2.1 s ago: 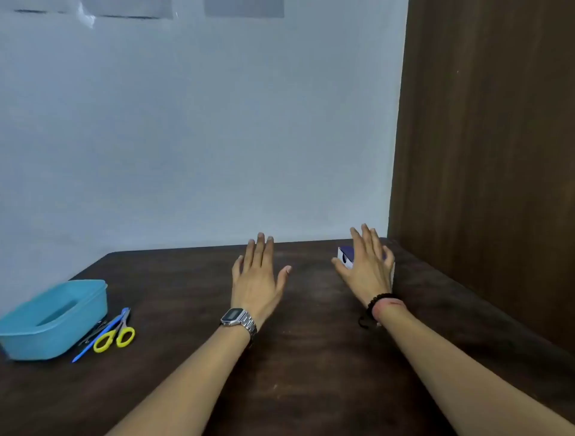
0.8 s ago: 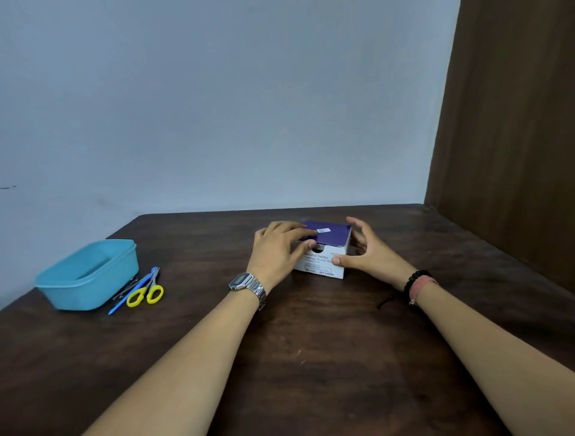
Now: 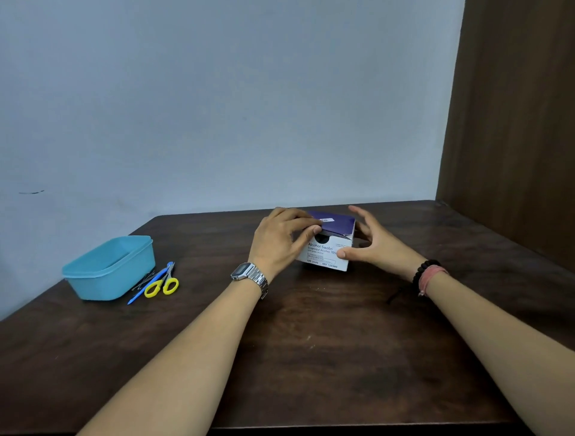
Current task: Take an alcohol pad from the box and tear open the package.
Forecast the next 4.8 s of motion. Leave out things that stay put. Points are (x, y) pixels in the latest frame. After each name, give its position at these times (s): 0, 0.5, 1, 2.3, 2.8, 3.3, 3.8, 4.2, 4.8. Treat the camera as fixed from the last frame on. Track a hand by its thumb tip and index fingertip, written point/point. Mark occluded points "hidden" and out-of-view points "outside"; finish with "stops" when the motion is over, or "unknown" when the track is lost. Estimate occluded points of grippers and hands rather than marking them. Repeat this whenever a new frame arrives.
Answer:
purple and white alcohol swab box: (327, 241) (317, 253) (322, 260) (324, 255) (331, 252) (333, 253) stops
small white alcohol pad packet: hidden hidden hidden hidden hidden (336, 240) (392, 205) (366, 236) (391, 208)
left hand: (317, 224)/(320, 222) (302, 217)/(299, 207) (314, 239)/(303, 217) (284, 227)/(290, 231) (294, 227)/(312, 212) (295, 224)/(315, 209) (288, 218)/(292, 207) (310, 229)/(299, 211) (309, 219)/(324, 228)
right hand: (336, 256)/(347, 208) (333, 268)/(338, 211) (328, 252)/(326, 245) (346, 229)/(336, 208) (349, 232)/(346, 226) (343, 239)/(348, 241) (409, 204)/(394, 201) (376, 228)/(353, 232) (411, 208)/(389, 210)

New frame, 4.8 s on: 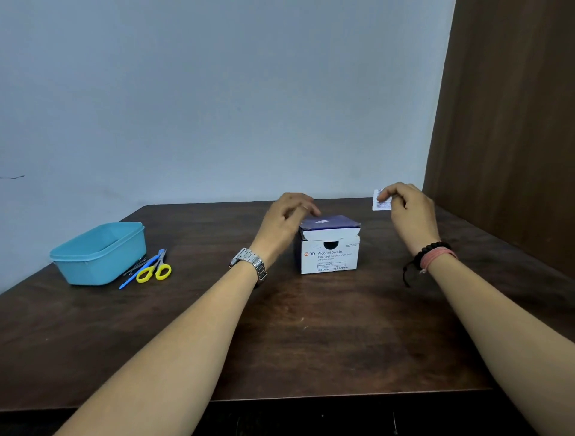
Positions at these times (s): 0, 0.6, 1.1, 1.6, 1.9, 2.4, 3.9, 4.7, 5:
purple and white alcohol swab box: (328, 245) (329, 245) (355, 231) (408, 225) stops
small white alcohol pad packet: (383, 200) (322, 213) (308, 200) (315, 210) (322, 222) (324, 227) (325, 220) (253, 224) (242, 239)
white alcohol pad: hidden hidden hidden hidden hidden hidden (340, 221) (333, 227) (327, 234)
left hand: (304, 208)/(319, 216) (318, 213)/(314, 214) (304, 204)/(302, 207) (310, 216)/(306, 217) (309, 221)/(314, 216) (312, 223)/(320, 216) (324, 223)/(327, 220) (250, 225)/(248, 217) (237, 235)/(239, 236)
right hand: (401, 200)/(381, 201) (336, 214)/(343, 192) (350, 231)/(363, 216) (368, 206)/(376, 191) (335, 221)/(334, 215) (334, 221)/(328, 222) (328, 226)/(338, 227) (332, 223)/(328, 226) (325, 230)/(321, 233)

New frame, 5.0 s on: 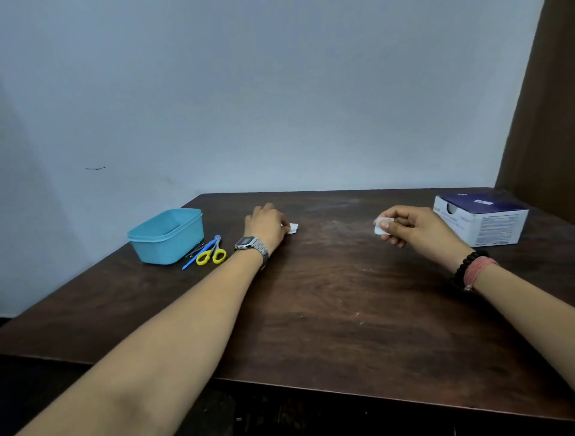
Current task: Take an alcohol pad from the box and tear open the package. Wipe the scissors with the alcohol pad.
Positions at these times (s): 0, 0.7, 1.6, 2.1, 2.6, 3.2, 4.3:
white alcohol pad: (383, 226) (378, 229) (379, 229) (379, 229) (377, 228) (382, 225) (372, 216)
yellow-handled scissors: (213, 253) (213, 253) hidden hidden (230, 223) (352, 216) (362, 241)
blue-handled nail file: (217, 242) hidden (233, 242) stops
left hand: (286, 224)/(287, 225) (206, 229)/(207, 227) (249, 245)/(227, 246) (221, 235)/(221, 238) (229, 225)/(241, 206) (352, 210)/(354, 204) (367, 231)/(360, 221)
right hand: (381, 221)/(376, 224) (375, 226)/(371, 229) (375, 226)/(370, 230) (375, 226)/(371, 230) (376, 229)/(373, 228) (377, 225)/(379, 224) (378, 223)/(371, 213)

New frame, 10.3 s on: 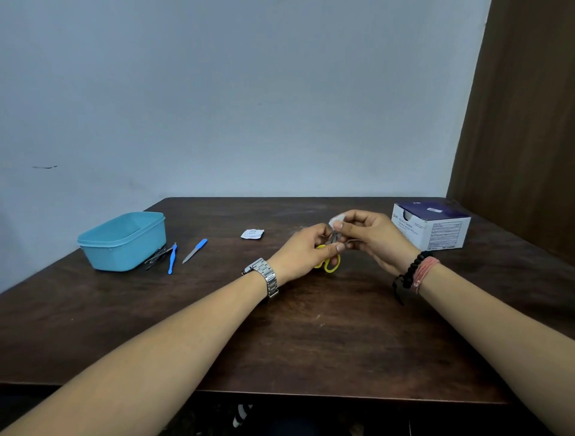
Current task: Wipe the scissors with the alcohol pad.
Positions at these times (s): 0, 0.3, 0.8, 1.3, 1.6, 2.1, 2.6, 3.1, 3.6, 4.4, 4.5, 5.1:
white alcohol pad: (336, 221) (335, 221) (340, 214) (346, 212) (333, 229) (330, 233) (329, 234) (329, 234) (335, 228) (328, 232) stops
yellow-handled scissors: (330, 249) (330, 249) (331, 247) (324, 240) (327, 244) (329, 239) (325, 236) (316, 229) (320, 231) (327, 236) stops
left hand: (342, 244)/(334, 246) (342, 244)/(334, 246) (343, 245)/(333, 248) (328, 224)/(336, 235) (332, 227)/(331, 228) (321, 222)/(324, 226) (316, 217)/(319, 223) (306, 211)/(311, 216) (312, 213)/(316, 219) (320, 220)/(320, 224) (322, 221)/(322, 225) (316, 217)/(318, 222)
right hand: (333, 225)/(332, 223) (333, 227)/(330, 225) (338, 219)/(335, 217) (350, 211)/(345, 210) (331, 230)/(333, 227) (328, 235)/(329, 234) (329, 236)/(329, 234) (327, 237)/(329, 235) (334, 230)/(336, 229) (328, 233)/(329, 232) stops

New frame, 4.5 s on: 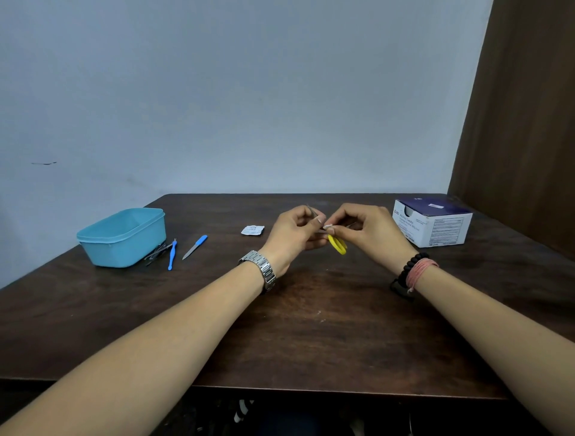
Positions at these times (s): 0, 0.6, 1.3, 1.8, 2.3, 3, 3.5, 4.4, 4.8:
white alcohol pad: (328, 227) (329, 231) (325, 232) (324, 234) (327, 230) (327, 231) (334, 224) (342, 214) (342, 213)
yellow-handled scissors: (330, 235) (326, 232) (326, 234) (327, 235) (324, 231) (321, 231) (338, 241) (340, 249) (338, 242)
left hand: (323, 217)/(323, 221) (316, 213)/(318, 218) (318, 215)/(319, 219) (319, 214)/(319, 220) (316, 211)/(318, 218) (315, 210)/(319, 213) (339, 240)/(346, 220) (340, 249)/(344, 221) (337, 242)/(333, 213)
right hand: (327, 229)/(328, 227) (329, 231)/(330, 230) (325, 232)/(326, 231) (325, 233)/(326, 232) (328, 231)/(328, 230) (328, 233)/(328, 230) (335, 225)/(336, 223) (341, 211)/(346, 212) (346, 213)/(344, 211)

